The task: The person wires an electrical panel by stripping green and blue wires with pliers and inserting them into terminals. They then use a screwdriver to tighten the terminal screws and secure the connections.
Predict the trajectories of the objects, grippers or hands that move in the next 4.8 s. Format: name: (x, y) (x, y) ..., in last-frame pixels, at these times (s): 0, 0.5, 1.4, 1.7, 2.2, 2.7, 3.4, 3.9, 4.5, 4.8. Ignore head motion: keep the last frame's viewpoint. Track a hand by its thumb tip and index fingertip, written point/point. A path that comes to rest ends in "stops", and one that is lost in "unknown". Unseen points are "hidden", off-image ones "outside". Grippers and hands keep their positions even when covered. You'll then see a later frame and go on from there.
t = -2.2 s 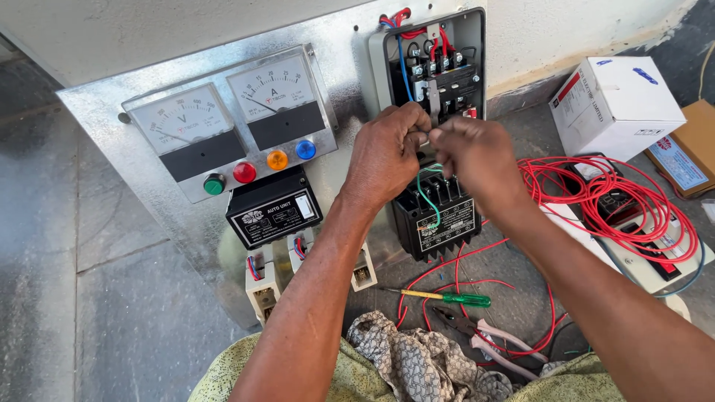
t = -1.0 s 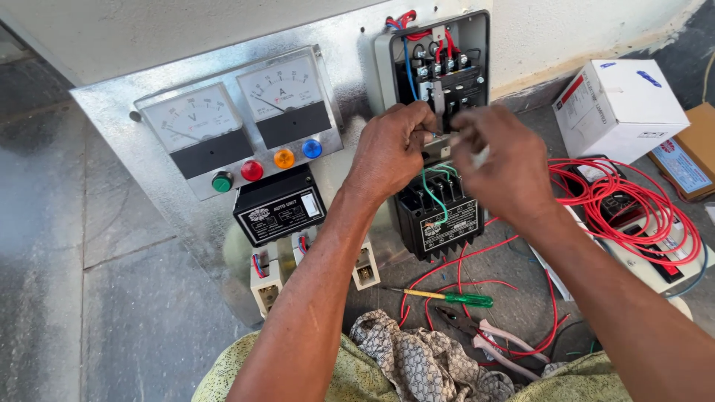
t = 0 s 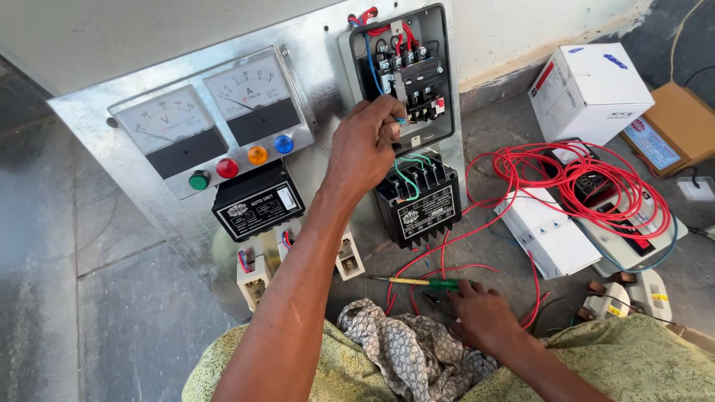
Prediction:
pink-handled pliers: (456, 313) (486, 274) (449, 168) (445, 165) (440, 186) (444, 170) (446, 197) (442, 173) (438, 194) (444, 173)
blue wire: (372, 67) (378, 66) (374, 69) (374, 70) (377, 76) (376, 76) (384, 77) (374, 73) stops
left hand: (390, 126)/(398, 116) (387, 128)/(394, 116) (380, 130)/(392, 121) (389, 130)/(390, 124) (384, 128)/(385, 120) (375, 126)/(384, 125) (384, 130)/(389, 122) (376, 125)/(385, 122) (378, 127)/(380, 124) (371, 129)/(380, 123)
right hand: (457, 328)/(454, 296) (488, 249)/(477, 245) (473, 197)/(470, 146) (470, 188)/(471, 144) (460, 213)/(436, 211) (469, 204)/(473, 152) (470, 221)/(435, 214) (465, 204)/(470, 153) (457, 222)/(431, 211) (463, 207)/(465, 158)

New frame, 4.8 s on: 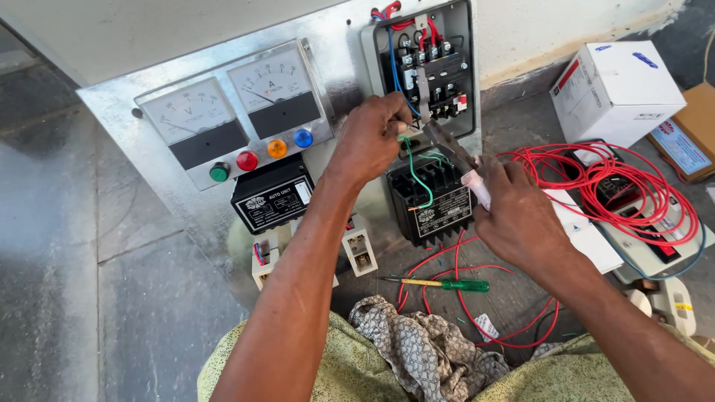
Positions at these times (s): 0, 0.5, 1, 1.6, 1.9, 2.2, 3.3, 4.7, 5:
pink-handled pliers: (467, 173) (459, 191) (489, 273) (492, 289) (490, 281) stops
green wire: (412, 171) (413, 172) (416, 169) (420, 165) (418, 166) (434, 138) (386, 103) (420, 98) (417, 96)
left hand: (392, 126)/(402, 120) (401, 127)/(403, 122) (414, 131)/(412, 124) (393, 135)/(403, 114) (400, 142)/(407, 100) (398, 132)/(403, 103) (401, 111)/(403, 107) (408, 106)/(416, 99) (409, 101)/(414, 95)
right hand: (484, 208)/(488, 159) (456, 219)/(448, 202) (492, 300)/(488, 283) (481, 255)/(487, 244) (439, 193)/(436, 163) (462, 131)/(455, 127) (430, 118)/(420, 122) (429, 93)/(443, 50) (433, 95)/(434, 58)

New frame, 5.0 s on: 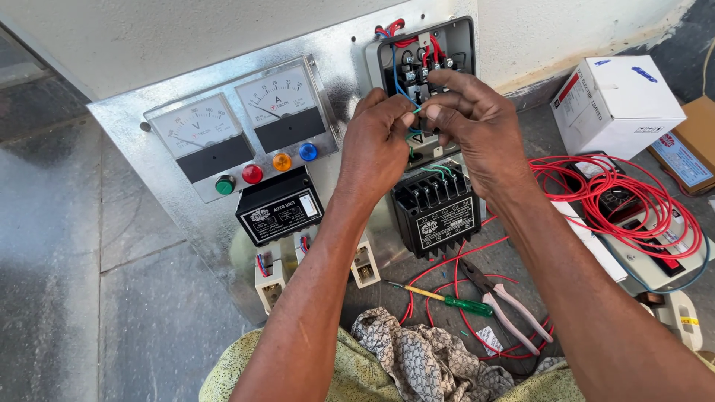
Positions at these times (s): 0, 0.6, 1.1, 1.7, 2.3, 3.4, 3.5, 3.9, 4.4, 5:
green wire: (416, 113) (418, 115) (420, 123) stops
blue wire: (397, 78) (397, 78) (396, 63) stops
right hand: (431, 112)/(433, 76) (429, 112)/(425, 98) (430, 114)/(432, 68) (438, 108)/(435, 87) (435, 124)/(442, 109) (447, 130)/(438, 116) (446, 127)/(436, 116) (433, 119)/(434, 117) (430, 116)/(431, 107) (440, 111)/(434, 125)

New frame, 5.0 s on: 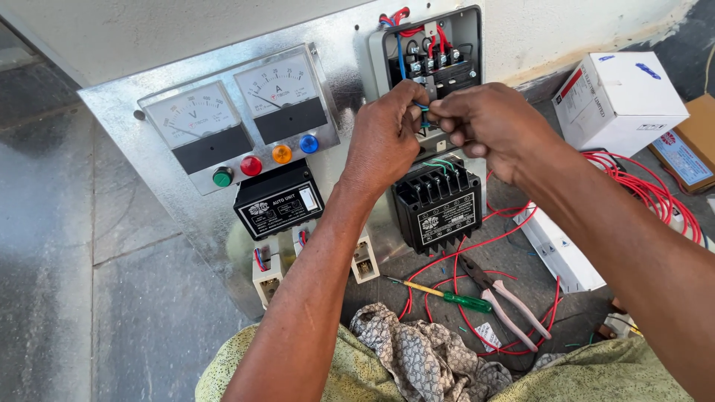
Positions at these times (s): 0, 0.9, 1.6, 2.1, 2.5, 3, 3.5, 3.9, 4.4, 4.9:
pink-handled pliers: (492, 291) (492, 291) (492, 291) (492, 291) (492, 291) (492, 291) (494, 288) (518, 293) (479, 189) (457, 169)
green wire: (425, 118) (427, 116) (423, 117) (425, 117) (425, 117) (428, 119) (416, 131) (417, 135) (414, 136) (410, 143)
blue wire: (401, 61) (399, 60) (397, 60) (400, 56) (398, 57) (406, 56) (402, 67) (406, 80) (404, 77) (403, 84)
left hand: (414, 112)/(425, 108) (415, 110)/(426, 105) (414, 108)/(423, 105) (417, 106)/(426, 103) (418, 106)/(427, 105) (421, 112)/(431, 106) (410, 122)/(410, 112) (405, 122)/(410, 116) (397, 122)/(401, 118) (395, 119)/(399, 115)
right hand: (444, 105)/(438, 120) (440, 114)/(447, 111) (439, 118)/(440, 101) (463, 100)/(447, 114) (441, 118)/(442, 108) (494, 153)/(484, 165) (493, 314)/(501, 278) (507, 297)/(510, 281) (491, 220)/(493, 175) (484, 194)/(490, 166)

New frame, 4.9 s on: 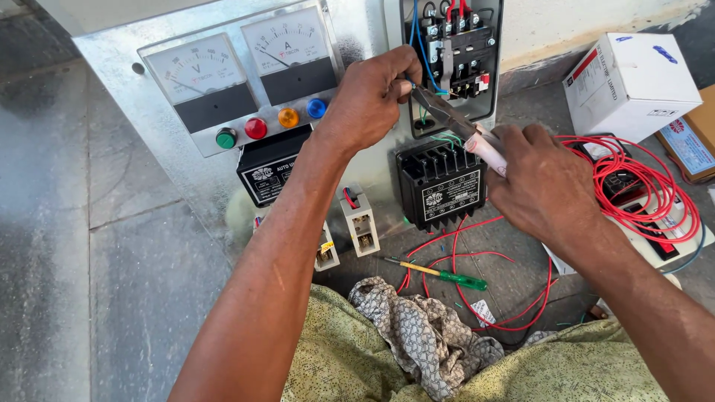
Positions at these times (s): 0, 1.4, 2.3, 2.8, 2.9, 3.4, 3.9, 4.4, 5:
pink-handled pliers: (474, 138) (465, 163) (475, 145) (489, 163) (492, 154) (480, 139) (481, 140) (479, 163) (487, 261)
blue wire: (420, 47) (420, 46) (420, 46) (425, 44) (423, 43) (421, 45) (419, 40) (415, 30) (418, 38)
left hand: (408, 86)/(413, 81) (412, 86)/(416, 79) (413, 82)/(418, 82) (414, 84)/(421, 80) (416, 83)/(420, 82) (415, 82)/(420, 84) (411, 82)/(423, 86) (417, 86)/(420, 81) (424, 97)/(419, 87)
right hand: (495, 169)/(503, 140) (465, 188)/(456, 170) (495, 179)/(505, 136) (487, 207)/(481, 171) (497, 191)/(507, 140) (499, 169)/(514, 128) (501, 177)/(512, 127) (473, 196)/(443, 184) (503, 282)/(489, 254)

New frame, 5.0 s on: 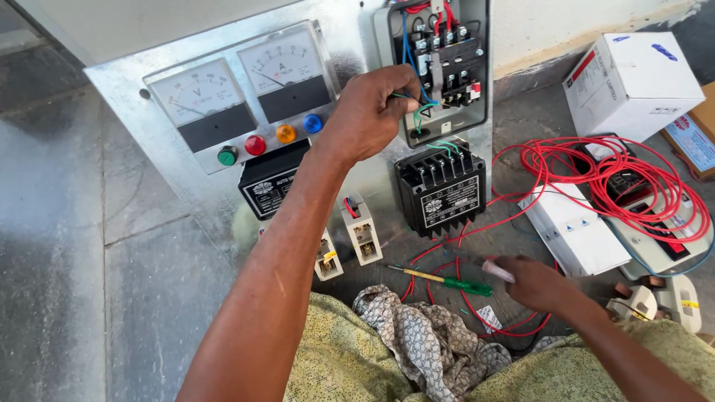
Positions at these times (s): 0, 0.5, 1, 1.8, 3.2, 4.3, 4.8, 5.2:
pink-handled pliers: (489, 266) (471, 271) stops
blue wire: (407, 51) (411, 45) (404, 41) stops
left hand: (415, 107)/(410, 97) (415, 100)/(418, 94) (407, 96)/(414, 88) (414, 89)/(417, 91) (417, 85)/(418, 87) (420, 87)/(422, 94) (416, 89)/(421, 97) (412, 91)/(419, 95)
right hand: (507, 287)/(492, 259) (475, 205)/(484, 201) (428, 105)/(434, 104) (431, 95)/(442, 94) (443, 96)/(448, 87) (440, 100)/(436, 86) (434, 102)/(438, 89) (431, 101)/(434, 92)

